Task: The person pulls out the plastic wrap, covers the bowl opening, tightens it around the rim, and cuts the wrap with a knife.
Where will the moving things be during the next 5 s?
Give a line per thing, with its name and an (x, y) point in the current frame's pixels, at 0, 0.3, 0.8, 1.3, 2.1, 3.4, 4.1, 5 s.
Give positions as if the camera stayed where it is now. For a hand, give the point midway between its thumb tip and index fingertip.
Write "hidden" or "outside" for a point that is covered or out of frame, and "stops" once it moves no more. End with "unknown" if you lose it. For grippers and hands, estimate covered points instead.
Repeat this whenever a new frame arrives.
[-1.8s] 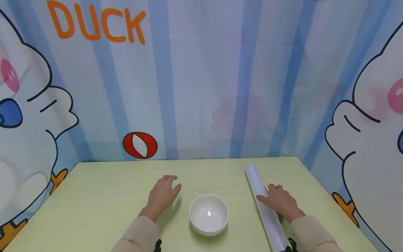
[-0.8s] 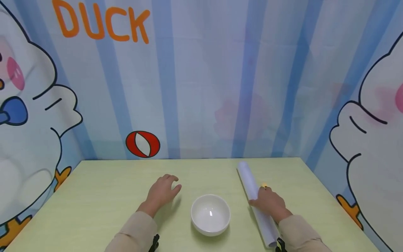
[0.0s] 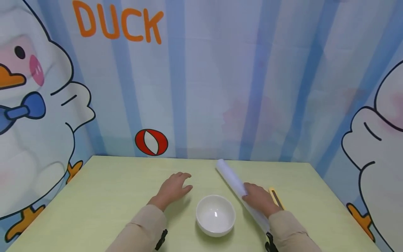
roll of clear plastic wrap: (244, 195) (234, 191) (223, 187) (220, 189) (216, 189) stops
left hand: (191, 178) (195, 176) (197, 177) (194, 182) (185, 181) (185, 173) (185, 172) (183, 166)
right hand: (239, 188) (233, 184) (226, 184) (223, 183) (240, 184) (223, 183) (231, 176) (233, 170)

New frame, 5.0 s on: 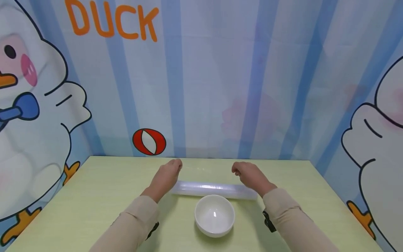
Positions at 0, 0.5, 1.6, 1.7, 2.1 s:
left hand: (181, 165) (181, 162) (183, 150) (182, 149) (180, 145)
right hand: (232, 169) (232, 166) (235, 153) (235, 152) (232, 149)

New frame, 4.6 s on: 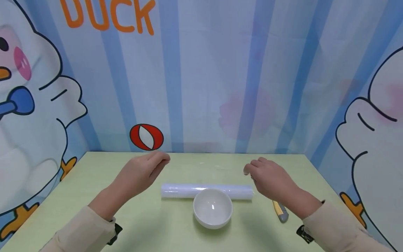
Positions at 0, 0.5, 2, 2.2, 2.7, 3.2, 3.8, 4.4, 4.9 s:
left hand: (171, 160) (169, 182) (174, 227) (173, 224) (175, 215) (182, 208) (191, 200) stops
right hand: (245, 173) (252, 192) (247, 226) (247, 224) (248, 221) (239, 209) (227, 203) stops

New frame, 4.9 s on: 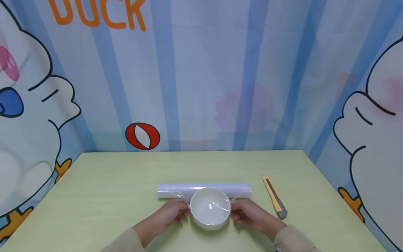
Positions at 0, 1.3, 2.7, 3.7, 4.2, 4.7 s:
roll of clear plastic wrap: (204, 187) (204, 186) (204, 186) (204, 185) (208, 186) (213, 187)
left hand: (192, 201) (201, 210) (197, 211) (201, 202) stops
right hand: (226, 202) (221, 212) (225, 207) (223, 180) (226, 182) (230, 188)

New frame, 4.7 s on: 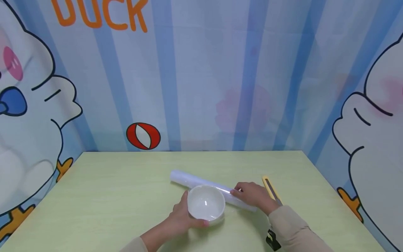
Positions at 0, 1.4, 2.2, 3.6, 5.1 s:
roll of clear plastic wrap: (213, 187) (228, 201) (229, 204) (236, 206) (234, 206)
white bowl: (206, 204) (204, 200) (205, 199) (204, 199) (200, 197)
left hand: (199, 199) (193, 190) (198, 193) stops
right hand: (230, 188) (235, 205) (230, 200) (233, 188) (235, 189)

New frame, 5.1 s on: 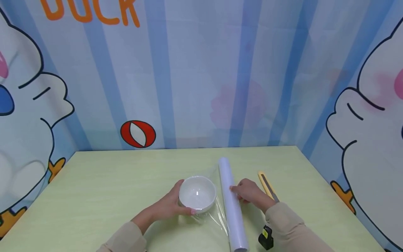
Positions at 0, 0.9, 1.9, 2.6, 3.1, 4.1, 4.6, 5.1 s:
roll of clear plastic wrap: (231, 202) (240, 203) stops
yellow utility knife: (269, 190) (269, 190) (269, 190) (269, 190) (270, 192) (261, 181) (262, 181) (261, 185)
right hand: (231, 186) (237, 186) (240, 189) (243, 185) (269, 193) (257, 178) (258, 179) (255, 181)

